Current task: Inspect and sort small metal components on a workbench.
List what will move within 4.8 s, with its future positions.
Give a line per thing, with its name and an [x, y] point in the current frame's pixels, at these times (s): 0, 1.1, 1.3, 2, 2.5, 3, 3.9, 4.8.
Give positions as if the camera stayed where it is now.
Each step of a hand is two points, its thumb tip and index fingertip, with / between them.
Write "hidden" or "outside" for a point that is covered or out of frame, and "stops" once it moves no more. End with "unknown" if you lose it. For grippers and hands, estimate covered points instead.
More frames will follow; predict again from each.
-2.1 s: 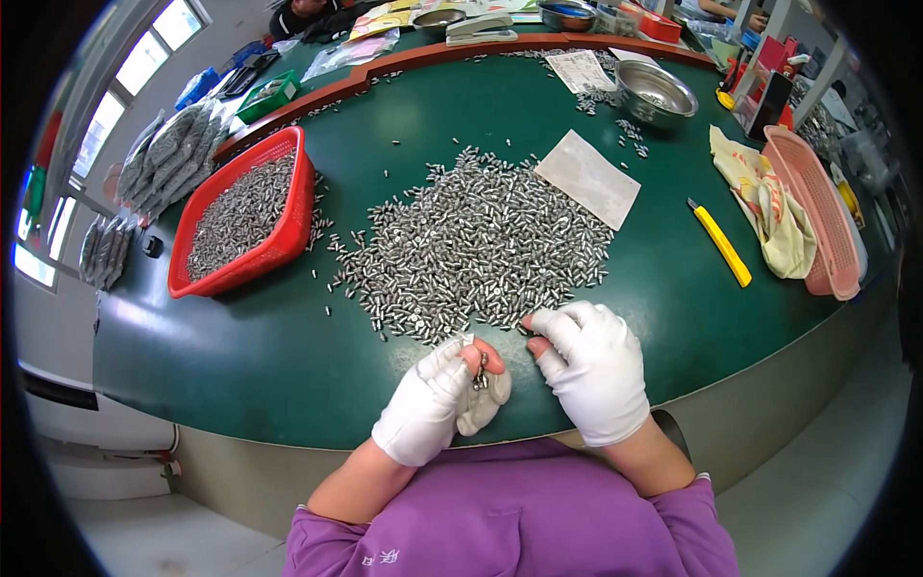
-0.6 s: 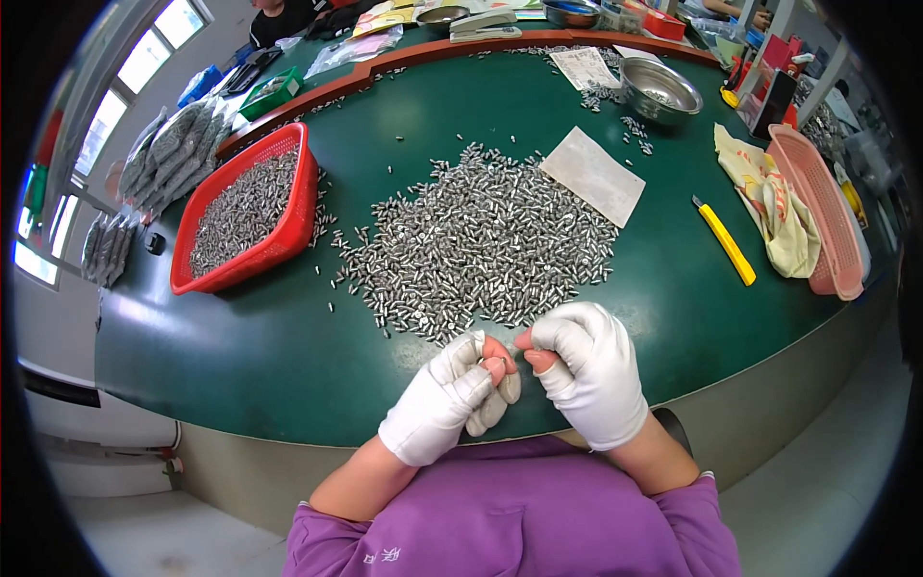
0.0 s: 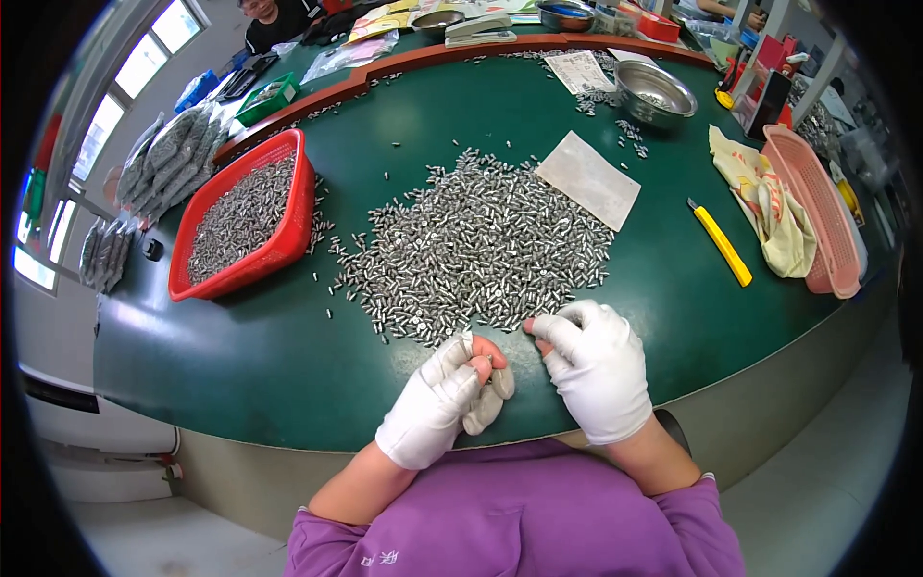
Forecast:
yellow utility knife: [720, 242] [720, 242] [720, 242] [720, 242] [720, 242] [720, 242] [525, 420] [521, 422]
handful of small metal components: [483, 384] [487, 388] [490, 382] [239, 210] hidden hidden hidden hidden
small metal component: hidden [495, 362] [494, 359] hidden hidden hidden [474, 399] [473, 400]
left hand: [487, 360]/[495, 364] [484, 355]/[499, 368] [482, 352]/[501, 370] [228, 191]/[246, 192] [230, 216]/[232, 212] [459, 410]/[458, 399] [455, 405]/[454, 399] [457, 406]/[449, 403]
right hand: [541, 344]/[535, 330] [515, 378]/[511, 358] [524, 359]/[523, 340] [517, 368]/[514, 348] [531, 361]/[525, 336] [726, 271]/[740, 247] [559, 456]/[532, 415] [556, 460]/[523, 415]

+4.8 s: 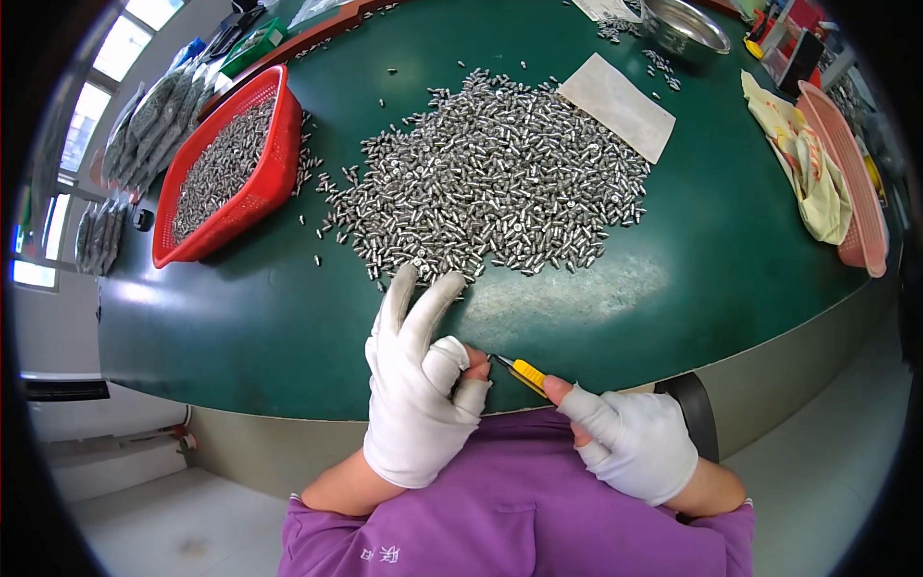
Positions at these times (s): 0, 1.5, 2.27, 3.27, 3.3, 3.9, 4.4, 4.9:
yellow utility knife: [542, 384] [298, 384] [758, 230] stops
small metal component: [487, 358] outside hidden hidden hidden hidden hidden hidden
small metal component: hidden hidden hidden [528, 321] [527, 321] [509, 313] hidden hidden
left hand: [468, 364]/[459, 362] outside [484, 317]/[495, 303] [524, 318]/[526, 324] [527, 317]/[526, 323] [513, 319]/[509, 303] [545, 325]/[536, 322] [509, 303]/[528, 331]
right hand: [580, 426]/[546, 376] [357, 432]/[342, 401] [633, 282]/[636, 267] [542, 336]/[545, 311] [541, 337]/[545, 312] [598, 283]/[591, 268] [544, 336]/[541, 317] [590, 287]/[580, 272]

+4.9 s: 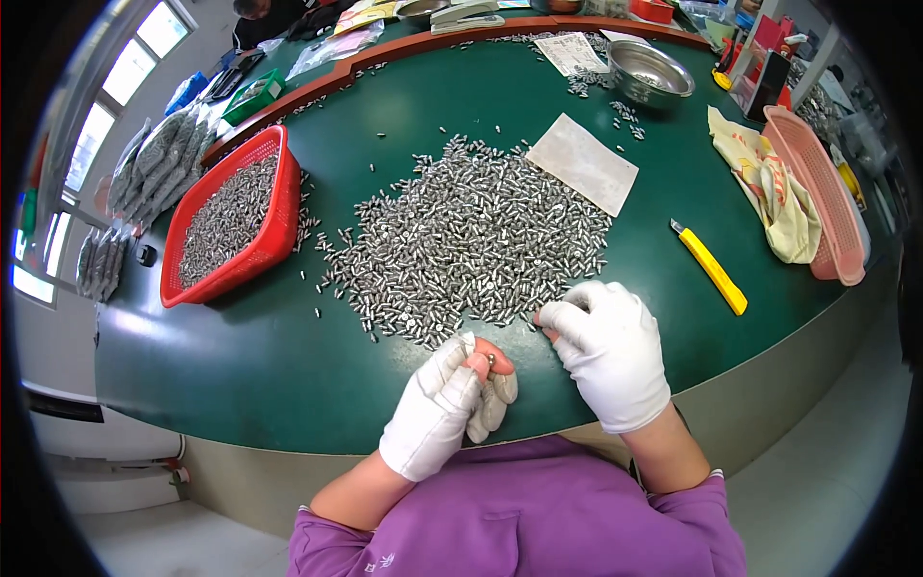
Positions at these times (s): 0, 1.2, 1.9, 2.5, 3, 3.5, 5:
left hand: [481, 351]/[500, 374] [489, 360]/[490, 364] [480, 359]/[479, 360] [479, 359]/[474, 351] [466, 352]/[481, 359] [478, 361]/[485, 342] [483, 363]/[496, 361]
right hand: [557, 333]/[547, 319] [522, 357]/[518, 339] [550, 324]/[551, 303] [519, 374]/[504, 355] [549, 335]/[545, 311] [577, 315]/[573, 304] [562, 326]/[562, 314]

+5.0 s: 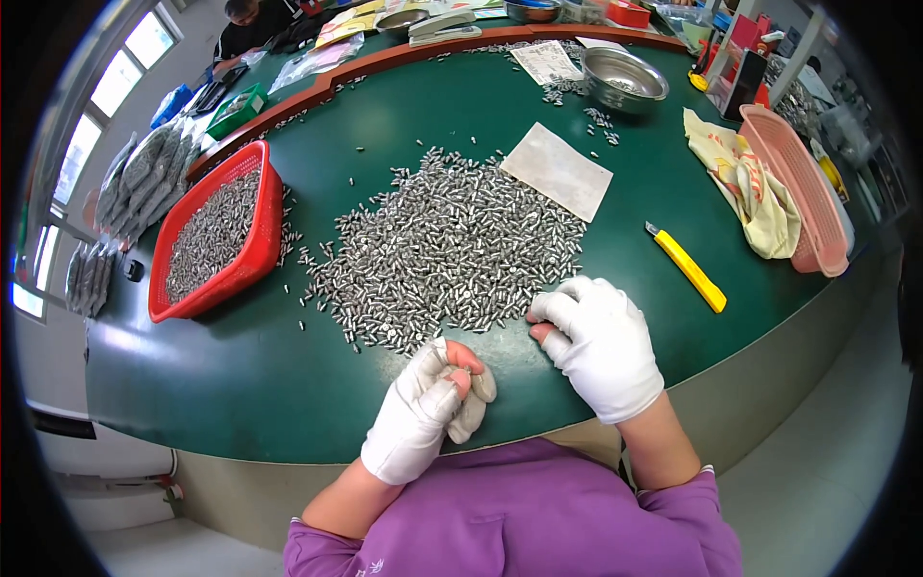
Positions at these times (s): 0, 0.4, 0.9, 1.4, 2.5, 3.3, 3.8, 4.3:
right hand: [541, 331]/[540, 319] [532, 345]/[531, 332] [500, 381]/[494, 363] [569, 311]/[560, 296] [542, 327]/[545, 319] [510, 347]/[521, 341] [539, 322]/[526, 291] [491, 383]/[505, 360]

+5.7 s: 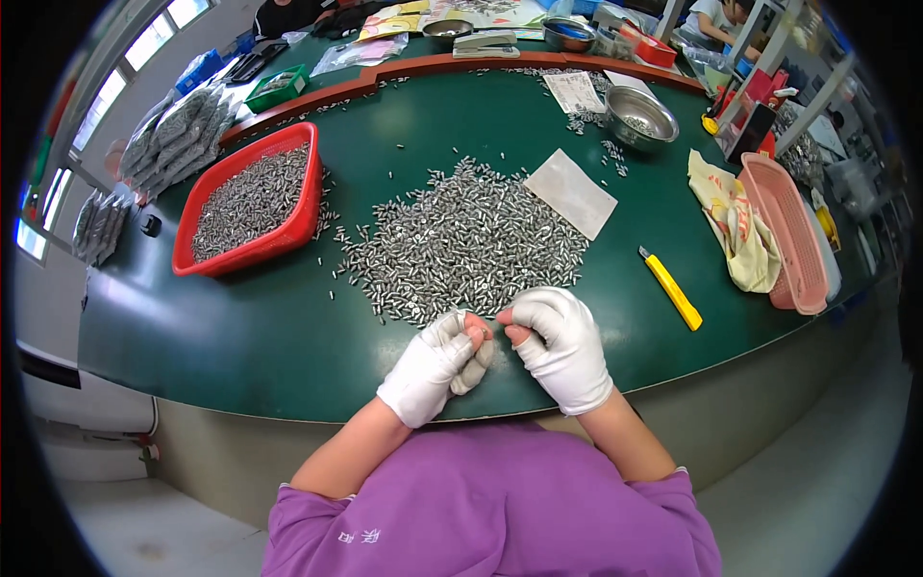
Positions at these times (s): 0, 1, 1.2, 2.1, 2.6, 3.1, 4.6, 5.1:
yellow utility knife: [672, 288] [553, 404] [526, 395] [521, 395] [525, 386] [629, 288] stops
small metal component: [490, 322] [481, 364] [482, 367] [481, 370] [480, 369] [483, 347] hidden hidden
small metal component: hidden hidden hidden hidden hidden hidden [499, 358] [477, 362]
left hand: [475, 328]/[481, 334] [473, 373]/[471, 364] [475, 374]/[470, 368] [471, 381]/[466, 374] [470, 378]/[464, 372] [469, 344]/[479, 337] [500, 364]/[490, 356] [478, 362]/[471, 358]
right hand: [506, 332]/[507, 317] [561, 431]/[563, 378] [544, 433]/[532, 381] [541, 433]/[525, 381] [561, 419]/[538, 371] [582, 322]/[574, 304] [506, 368]/[520, 358] [670, 272]/[671, 268]

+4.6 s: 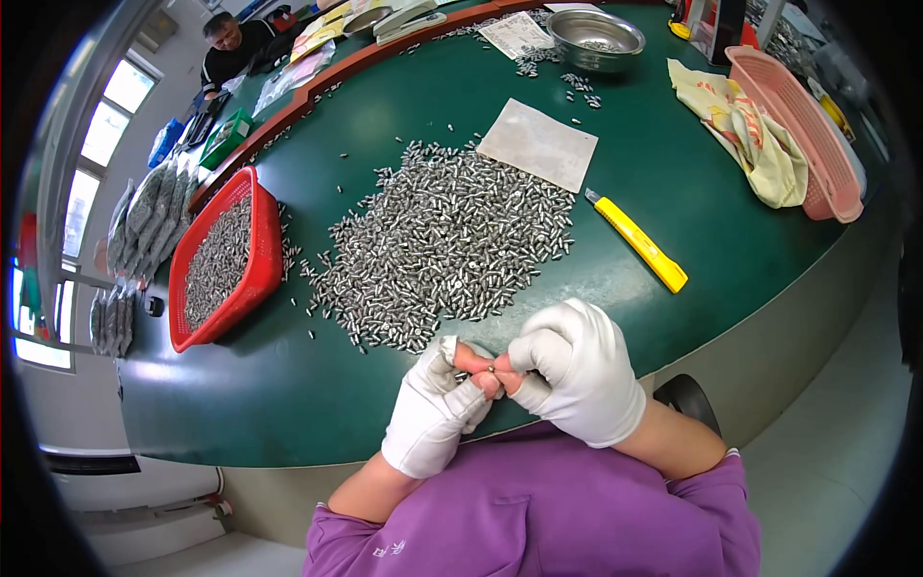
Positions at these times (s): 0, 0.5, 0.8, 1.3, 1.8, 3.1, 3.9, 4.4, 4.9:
yellow utility knife: [637, 241] [637, 241] [637, 241] [657, 273] [544, 399] [681, 238] stops
small metal component: [492, 368] [473, 373] [489, 377] [488, 378] [491, 379] [468, 375] [400, 370] [431, 360] hidden
left hand: [493, 374]/[481, 367] [472, 375]/[467, 369] [486, 387]/[475, 379] [481, 385]/[476, 378] [485, 389]/[476, 386] [467, 380]/[457, 375] [398, 369]/[391, 366] [417, 356]/[434, 356] [433, 367]/[457, 343]
right hand: [503, 376]/[515, 364] [682, 209]/[682, 204] [679, 222]/[687, 211] [673, 308]/[672, 288] [578, 433]/[549, 385] [688, 281]/[683, 230] [749, 282]/[757, 275] [568, 324]/[575, 304] [529, 313]/[528, 306]

